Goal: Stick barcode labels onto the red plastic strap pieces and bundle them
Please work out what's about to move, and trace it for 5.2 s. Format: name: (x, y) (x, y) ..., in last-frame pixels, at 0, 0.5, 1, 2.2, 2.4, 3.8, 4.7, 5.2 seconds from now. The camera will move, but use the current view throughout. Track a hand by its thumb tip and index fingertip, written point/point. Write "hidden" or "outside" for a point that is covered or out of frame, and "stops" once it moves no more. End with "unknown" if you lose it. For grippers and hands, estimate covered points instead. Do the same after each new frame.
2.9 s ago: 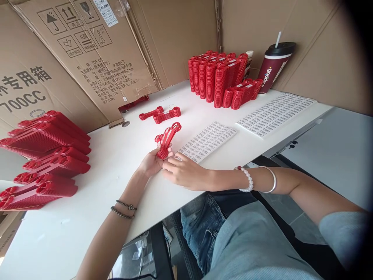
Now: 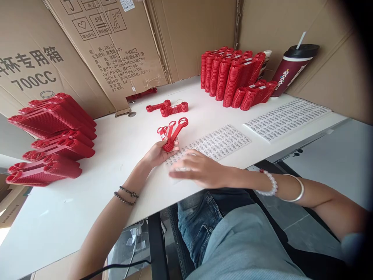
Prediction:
right hand: (186, 173)/(165, 176) (179, 170)/(163, 150) (181, 166)/(160, 154) (170, 122)/(159, 90) (172, 124)/(158, 95) (173, 128)/(158, 104) (174, 129)/(167, 107) (177, 130)/(169, 111)

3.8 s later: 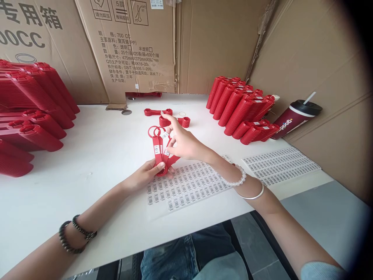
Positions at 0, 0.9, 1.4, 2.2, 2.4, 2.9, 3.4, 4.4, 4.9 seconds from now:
bunch of red plastic straps: (163, 152) (159, 149) (160, 150) (161, 147) (161, 149) (160, 146) stops
left hand: (166, 162)/(173, 170) (161, 156)/(169, 158) (162, 156)/(169, 159) (161, 155)/(168, 157) (164, 158)/(170, 163) (161, 154)/(169, 155) (160, 154)/(169, 155) (159, 154)/(166, 155) (161, 159)/(170, 153)
right hand: (170, 147)/(161, 115) (171, 148)/(170, 121) (173, 150)/(171, 125) (175, 136)/(179, 108) (172, 134)/(170, 107) (170, 143)/(170, 145) (170, 143)/(172, 146) (176, 138)/(175, 133) (171, 125)/(168, 125)

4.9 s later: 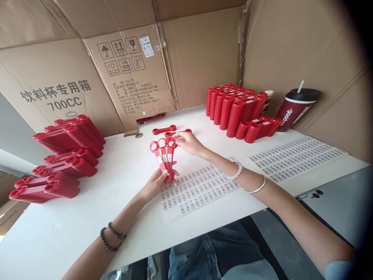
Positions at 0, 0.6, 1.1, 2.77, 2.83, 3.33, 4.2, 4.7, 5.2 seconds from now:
bunch of red plastic straps: (165, 158) (165, 157) (169, 161) (175, 129) (175, 129) (179, 129) stops
bunch of red plastic straps: (164, 130) (164, 130) (164, 130) (164, 130) (164, 130) hidden hidden (162, 130) (149, 142)
left hand: (168, 169)/(176, 163) (167, 168)/(166, 154) (170, 172)/(173, 161) (180, 130)/(176, 129) (180, 131)/(177, 128) (184, 134)/(181, 131) (182, 132)/(182, 129) (161, 131)/(160, 129) (150, 146)/(144, 146)
right hand: (172, 140)/(171, 140) (173, 140)/(171, 143) (170, 139)/(166, 136) (202, 112)/(206, 113) (201, 113)/(206, 114) (200, 116)/(203, 117) (201, 118)/(204, 118) (203, 112)/(205, 113) (203, 107)/(205, 108)

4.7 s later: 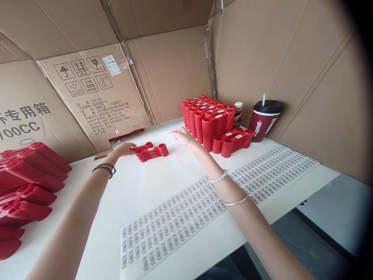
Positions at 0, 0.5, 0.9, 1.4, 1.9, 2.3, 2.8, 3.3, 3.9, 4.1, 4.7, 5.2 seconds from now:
bunch of red plastic straps: (142, 148) (124, 165) (127, 195) (123, 199) stops
sheet of barcode labels: (177, 220) (177, 220) (177, 220) (187, 210) (185, 204) (185, 206) (175, 206) stops
left hand: (136, 152)/(136, 149) (122, 171)/(116, 172) (122, 206)/(120, 197) (152, 246)/(150, 237) (149, 229)/(149, 227) (148, 228)/(149, 227) (151, 232)/(150, 227) (144, 225)/(144, 232) (151, 246)/(150, 228) (151, 243)/(150, 229) (150, 243)/(150, 228) (124, 209)/(122, 196)
right hand: (172, 133)/(174, 134) (168, 130)/(170, 131) (127, 191)/(129, 188) (158, 242)/(157, 233) (159, 223)/(160, 222) (163, 228)/(165, 220) (165, 227)/(168, 220) (141, 230)/(146, 225) (145, 233)/(133, 213) (147, 236)/(129, 221) (154, 234)/(129, 212) (135, 188)/(141, 146)

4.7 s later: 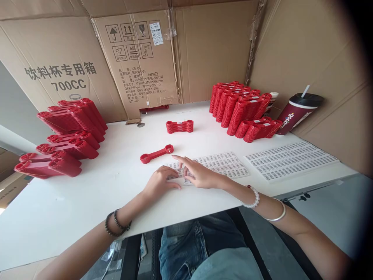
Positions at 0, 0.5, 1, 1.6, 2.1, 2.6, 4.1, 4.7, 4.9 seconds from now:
bunch of red plastic straps: (157, 154) (158, 154) (158, 152) (156, 142) (160, 144) (155, 144) stops
left hand: (181, 185)/(179, 177) (162, 158)/(158, 150) (153, 156)/(152, 157) (153, 148)/(152, 146) (154, 148)/(160, 153) (152, 147)/(158, 150) (151, 147)/(156, 150) stops
right hand: (186, 178)/(172, 157) (186, 136)/(191, 107) (169, 112)/(183, 93) (157, 127)/(163, 104) (161, 118)/(177, 79) (155, 130)/(157, 89) (156, 133)/(155, 93) (154, 132)/(134, 107) (156, 124)/(139, 98)

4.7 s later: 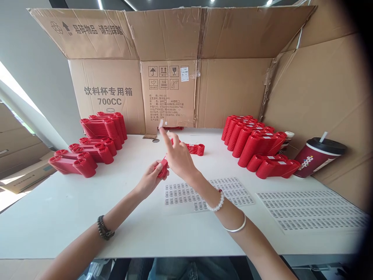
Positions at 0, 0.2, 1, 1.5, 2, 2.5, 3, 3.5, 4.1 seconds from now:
left hand: (163, 163)/(167, 167) (163, 163)/(167, 167) (162, 161)/(167, 165) (172, 171)/(175, 175) (166, 164)/(171, 168) (163, 161)/(169, 166) stops
right hand: (170, 150)/(160, 128) (173, 144)/(166, 122) (176, 142)/(170, 120) (172, 142)/(177, 116) (177, 154)/(178, 130) (173, 154)/(176, 132) (173, 154)/(176, 132) (175, 154)/(170, 135) (175, 143)/(173, 123)

